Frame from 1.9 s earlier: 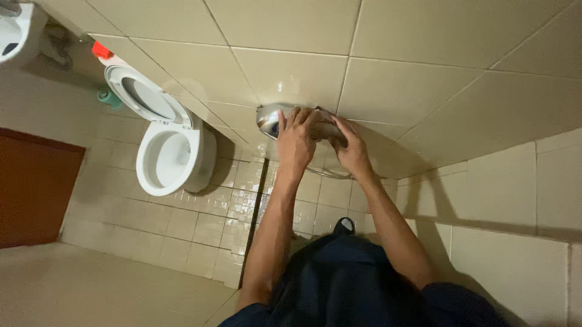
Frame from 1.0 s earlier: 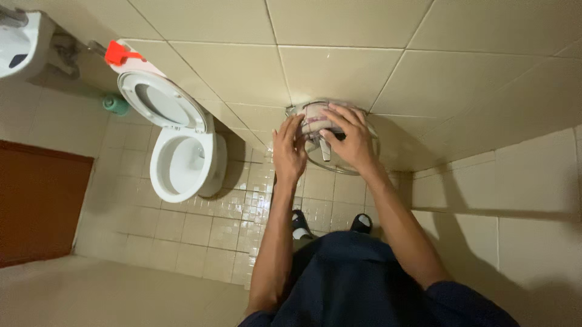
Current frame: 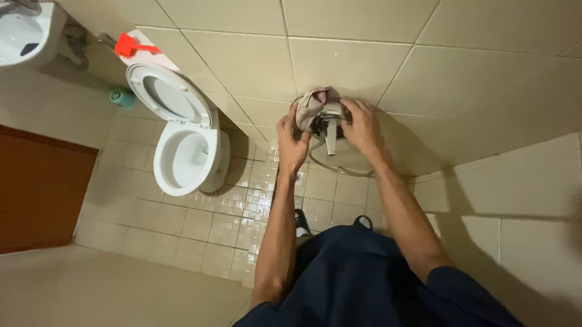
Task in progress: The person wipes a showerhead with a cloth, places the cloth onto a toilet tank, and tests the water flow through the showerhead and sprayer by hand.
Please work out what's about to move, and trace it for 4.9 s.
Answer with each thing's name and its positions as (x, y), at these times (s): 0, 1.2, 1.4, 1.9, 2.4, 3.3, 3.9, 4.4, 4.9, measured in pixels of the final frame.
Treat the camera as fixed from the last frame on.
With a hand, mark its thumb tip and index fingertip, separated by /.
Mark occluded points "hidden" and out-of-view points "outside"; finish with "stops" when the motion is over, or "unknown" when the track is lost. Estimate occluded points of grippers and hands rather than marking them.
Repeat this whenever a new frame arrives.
pink and beige checked cloth: (315, 106) (224, 95) (242, 94) (242, 79) (172, 57) (154, 82) (170, 77) (166, 73) (161, 59)
chrome handheld showerhead: (338, 108) (269, 106) (282, 119) (283, 114) (223, 78) (170, 72) (184, 67) (188, 72) (171, 81)
left hand: (309, 132)/(295, 104) (241, 119)/(213, 99) (250, 123)/(229, 96) (242, 111)/(225, 76) (194, 80)/(157, 51) (154, 90)/(154, 72) (166, 84)/(171, 67) (158, 82)/(164, 71) (148, 75)/(162, 77)
right hand: (344, 122)/(344, 99) (272, 126)/(279, 100) (278, 118)/(278, 99) (280, 113)/(270, 91) (223, 94)/(229, 68) (185, 102)/(189, 68) (198, 101)/(199, 62) (213, 99)/(200, 61) (180, 101)/(182, 64)

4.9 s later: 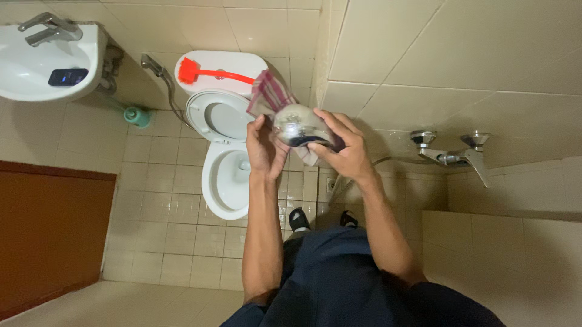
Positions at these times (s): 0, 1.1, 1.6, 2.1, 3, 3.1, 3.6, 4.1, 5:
pink and beige checked cloth: (273, 100) (270, 133) (278, 124) (315, 145) (423, 125) (428, 128) (438, 128) (433, 128) (440, 132)
chrome handheld showerhead: (303, 127) (282, 117) (305, 136) (385, 147) outside outside (550, 159) (546, 159) outside
left hand: (260, 118)/(272, 118) (258, 134)/(270, 125) (265, 130)/(280, 121) (300, 140)/(309, 128) (432, 152)/(425, 131) (435, 156)/(427, 132) (431, 150)/(433, 127) (424, 147)/(429, 125) (431, 147)/(428, 126)
right hand: (310, 147)/(317, 110) (305, 149)/(315, 115) (311, 155)/(322, 121) (353, 154)/(370, 126) (476, 168)/(487, 135) (477, 162)/(485, 131) (440, 139)/(437, 129) (442, 135)/(439, 121) (442, 142)/(452, 120)

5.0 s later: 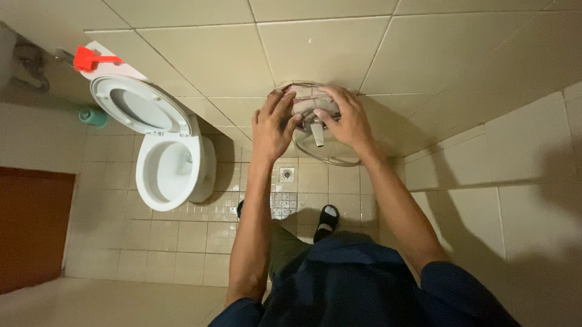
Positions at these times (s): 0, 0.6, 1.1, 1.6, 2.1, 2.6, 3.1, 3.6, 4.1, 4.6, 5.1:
pink and beige checked cloth: (308, 101) (342, 104) (333, 101) (322, 98) (319, 97) (309, 102) (314, 111) (314, 113) (314, 118) stops
left hand: (300, 118)/(291, 94) (338, 112)/(341, 92) (322, 110)/(323, 89) (302, 114)/(298, 89) (298, 114)/(293, 90) (299, 115)/(296, 91) (305, 128)/(301, 104) (305, 124)/(302, 101) (303, 128)/(301, 108) (306, 134)/(302, 113) (303, 134)/(298, 112)
right hand: (315, 113)/(321, 87) (347, 118)/(360, 100) (338, 115)/(348, 94) (352, 120)/(363, 92) (351, 112)/(358, 91) (316, 112)/(315, 89) (322, 122)/(324, 105) (319, 119)/(322, 101) (321, 123)/(324, 106) (322, 130)/(322, 112) (323, 132)/(325, 114)

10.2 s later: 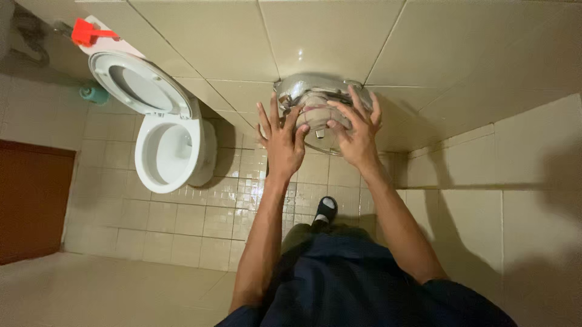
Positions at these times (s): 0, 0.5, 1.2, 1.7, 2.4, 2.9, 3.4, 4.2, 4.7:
pink and beige checked cloth: (316, 114) (317, 112) (308, 102) (303, 100) (333, 101) (330, 100) (302, 103) (330, 105) (342, 109)
left hand: (307, 125)/(304, 107) (303, 126)/(301, 107) (294, 117)/(290, 93) (294, 122)/(286, 95) (317, 110)/(319, 86) (318, 110)/(317, 86) (295, 116)/(287, 93) (315, 112)/(317, 88) (331, 107)/(334, 88)
right hand: (327, 122)/(331, 106) (330, 124)/(333, 103) (318, 115)/(321, 89) (309, 112)/(311, 86) (339, 117)/(341, 92) (338, 114)/(341, 89) (308, 111)/(312, 85) (336, 121)/(342, 93) (350, 126)/(355, 103)

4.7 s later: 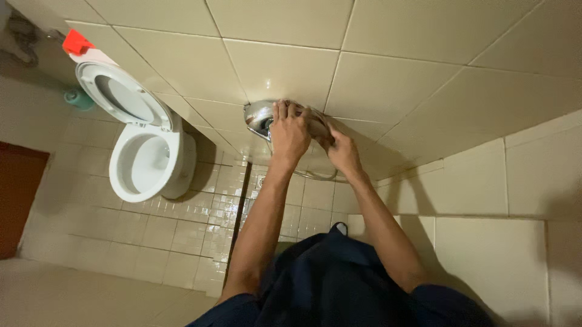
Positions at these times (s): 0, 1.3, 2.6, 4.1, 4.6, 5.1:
pink and beige checked cloth: (315, 125) (286, 130) (287, 116) stops
left hand: (304, 122)/(308, 105) (273, 142)/(272, 121) (285, 126)/(280, 106) (281, 128)/(276, 108) (277, 130)/(274, 111) (282, 127)/(281, 106)
right hand: (321, 142)/(327, 123) (287, 139)/(294, 120) (290, 129)/(294, 109) (297, 128)/(291, 109) (291, 131)/(289, 110) (293, 129)/(295, 108)

